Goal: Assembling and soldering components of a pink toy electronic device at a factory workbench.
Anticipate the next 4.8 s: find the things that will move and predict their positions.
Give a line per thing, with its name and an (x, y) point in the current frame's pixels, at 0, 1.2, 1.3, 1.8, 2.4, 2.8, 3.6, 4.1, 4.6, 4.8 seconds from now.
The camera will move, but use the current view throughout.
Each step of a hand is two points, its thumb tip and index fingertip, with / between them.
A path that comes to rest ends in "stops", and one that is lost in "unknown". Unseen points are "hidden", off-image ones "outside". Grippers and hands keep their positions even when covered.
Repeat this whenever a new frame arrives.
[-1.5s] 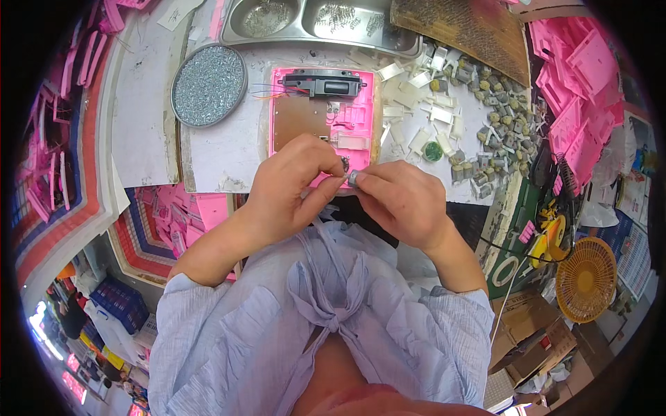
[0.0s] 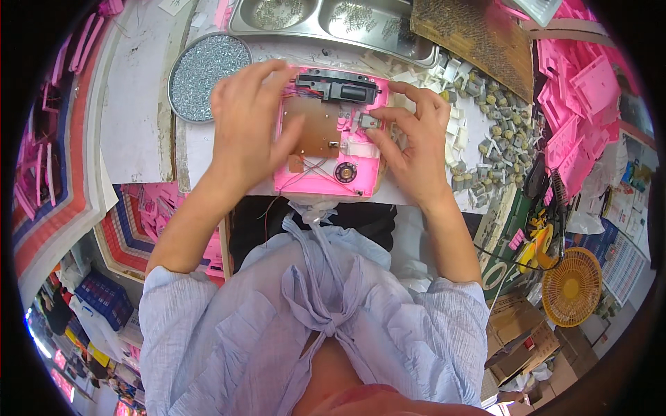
black soldering iron: (559, 206) (559, 206) (559, 206) (559, 206) (559, 206) (559, 206) (556, 213) (492, 229) (442, 198) (440, 195)
thin yellow and blue wires: hidden (277, 111) (277, 111) (283, 122) (329, 118) (358, 111) (358, 118) (362, 124) (371, 126) (370, 126)
left hand: (302, 113)/(303, 88) (293, 133)/(288, 128) (292, 133)/(287, 127) (291, 126)/(285, 119) (319, 129)/(326, 105) (346, 114)/(347, 109) (334, 118)/(330, 108) (348, 127)/(348, 122) (354, 132)/(352, 129) (355, 131)/(355, 124)
right hand: (373, 134)/(376, 115) (305, 100)/(305, 91) (305, 98)/(303, 89) (313, 115)/(309, 101) (348, 118)/(347, 107) (362, 117)/(369, 107) (559, 216)/(555, 220) (482, 215)/(493, 209) (409, 191)/(430, 183) (407, 188)/(426, 180)

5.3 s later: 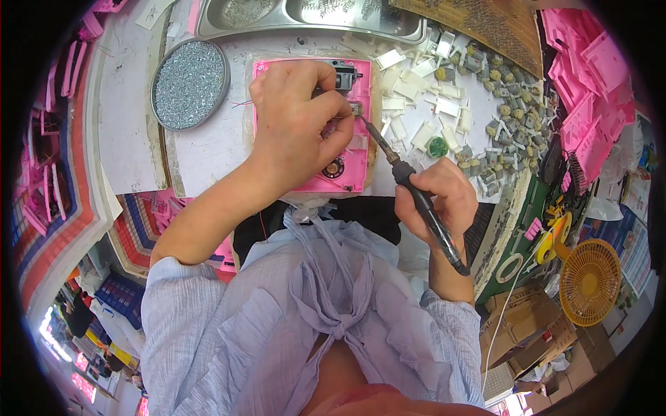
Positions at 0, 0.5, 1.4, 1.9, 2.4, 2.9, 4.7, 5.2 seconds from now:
black soldering iron: (420, 199) (420, 197) (444, 196) (451, 193) (436, 180) (430, 178) (436, 179) (361, 81)
thin yellow and blue wires: (350, 115) (351, 116) (350, 115) (351, 112) (357, 103) (355, 102) (310, 111) (310, 111)
thin red wire: (241, 103) (241, 103) hidden hidden hidden hidden (281, 95) (315, 88)
left hand: (342, 121)/(339, 117) (340, 121)/(338, 117) (337, 123)/(336, 117) (338, 122)/(336, 116) (340, 112)/(342, 102) (341, 113)/(340, 106) (273, 106)/(266, 94) (308, 92)/(308, 84)
right hand: (397, 183)/(416, 176) (395, 179)/(415, 172) (414, 183)/(438, 175) (413, 181)/(437, 175) (402, 171)/(423, 162) (396, 169)/(418, 160) (415, 166)/(444, 150) (336, 93)/(353, 35)

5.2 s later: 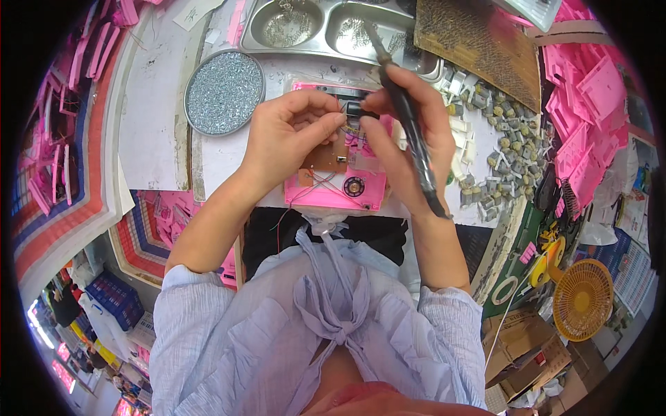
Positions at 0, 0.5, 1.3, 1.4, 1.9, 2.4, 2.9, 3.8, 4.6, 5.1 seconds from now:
black soldering iron: (406, 116) (385, 115) (417, 193) (416, 193) (410, 191) (415, 189) (413, 184) (415, 181) (457, 203) (416, 153)
thin red wire: (349, 114) (346, 117) (347, 120) (346, 120) (346, 118) (346, 118) (344, 118) (346, 120) (323, 115) (323, 115)
thin speaker wires: (324, 182) (324, 182) (324, 182) (324, 182) (324, 182) (324, 182) (324, 182) (324, 182) (324, 182) (365, 149)
left hand: (340, 117)/(340, 110) (336, 124)/(334, 118) (336, 126)/(330, 122) (336, 126)/(330, 122) (335, 125)/(329, 121) (336, 126)/(328, 123) (337, 125)/(327, 122) (337, 123)/(328, 120) (338, 143)/(333, 129) (357, 152)/(353, 148)
right hand: (367, 121)/(387, 73) (353, 121)/(367, 79) (396, 183)/(407, 165) (395, 183)/(406, 164) (389, 177)/(398, 162) (396, 179)/(404, 161) (393, 176)/(400, 159) (394, 173)/(402, 157) (438, 192)/(453, 178) (392, 158)/(403, 120)

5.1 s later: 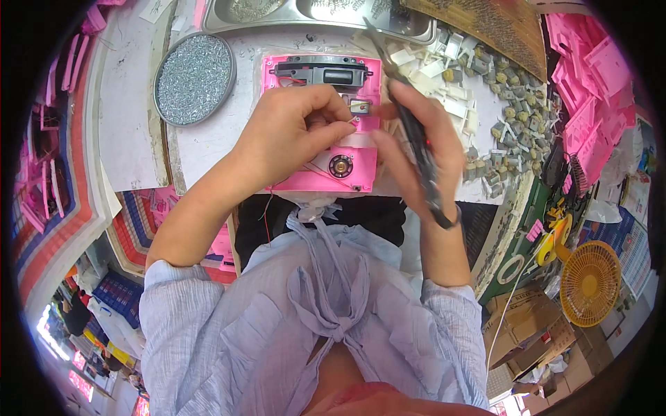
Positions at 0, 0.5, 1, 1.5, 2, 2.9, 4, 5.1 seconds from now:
black soldering iron: (410, 125) (384, 129) (431, 213) (423, 207) (443, 215) (430, 211) (566, 244) hidden
thin speaker wires: (352, 123) (351, 127) (347, 156) (346, 157) (347, 156) (349, 159) hidden hidden
left hand: (343, 127)/(338, 123) (342, 131)/(343, 121) (333, 155)/(338, 145) (339, 157)/(338, 147) (330, 158)/(341, 148) (333, 160)/(340, 149) (323, 164)/(331, 157) (356, 146)/(346, 136)
right hand: (382, 131)/(392, 87) (364, 137)/(369, 99) (412, 208)/(412, 194) (403, 206)/(401, 184) (424, 211)/(427, 190) (409, 206)/(411, 190) (567, 240)/(571, 231) (388, 157)/(398, 142)

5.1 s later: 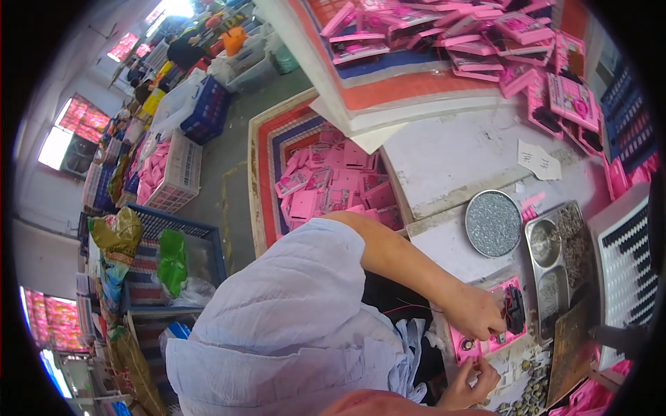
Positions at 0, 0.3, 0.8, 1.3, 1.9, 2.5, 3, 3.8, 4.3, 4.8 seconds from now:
pink plastic back cover: hidden hidden hidden hidden hidden hidden hidden hidden (531, 381) (504, 327)
left hand: (473, 340)/(476, 331) (482, 339)/(485, 333) (465, 325)/(480, 335) (486, 328)/(500, 333) (485, 330)/(496, 329) (488, 327)/(502, 331) (493, 328)/(502, 331) (515, 331)/(522, 334) (518, 352)/(553, 353) (493, 319)/(529, 279)
right hand: (471, 360)/(481, 360) (468, 344)/(473, 348) (458, 344)/(468, 342) (501, 337)/(499, 348) (494, 336)/(495, 341) (497, 340)/(495, 343) (496, 342)/(498, 342) unknown

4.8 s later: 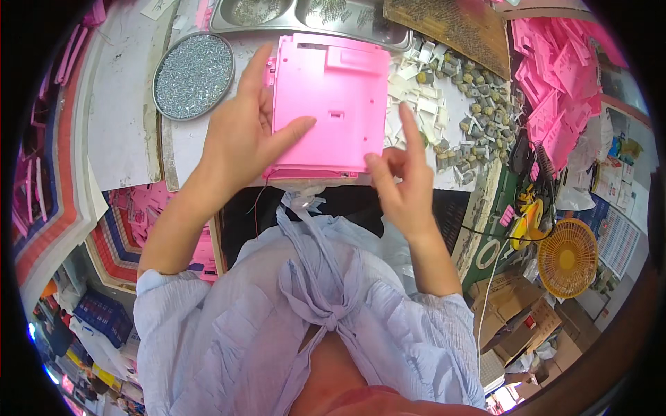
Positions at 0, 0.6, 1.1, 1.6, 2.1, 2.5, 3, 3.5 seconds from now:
pink plastic back cover: (329, 104) (311, 118) stops
left hand: (305, 121)/(274, 48) (286, 134)/(258, 84) (279, 136)/(266, 109) (185, 86)/(179, 87) (177, 67)/(173, 68) (259, 84)/(252, 83) (270, 88)/(266, 84) (184, 91)/(179, 87)
right hand: (367, 158)/(393, 110) (346, 161)/(358, 113) (346, 157)/(351, 113) (321, 100)/(333, 89) (206, 48)/(213, 46) (242, 22)/(242, 18) (366, 50)/(368, 44) (200, 59)/(206, 54)

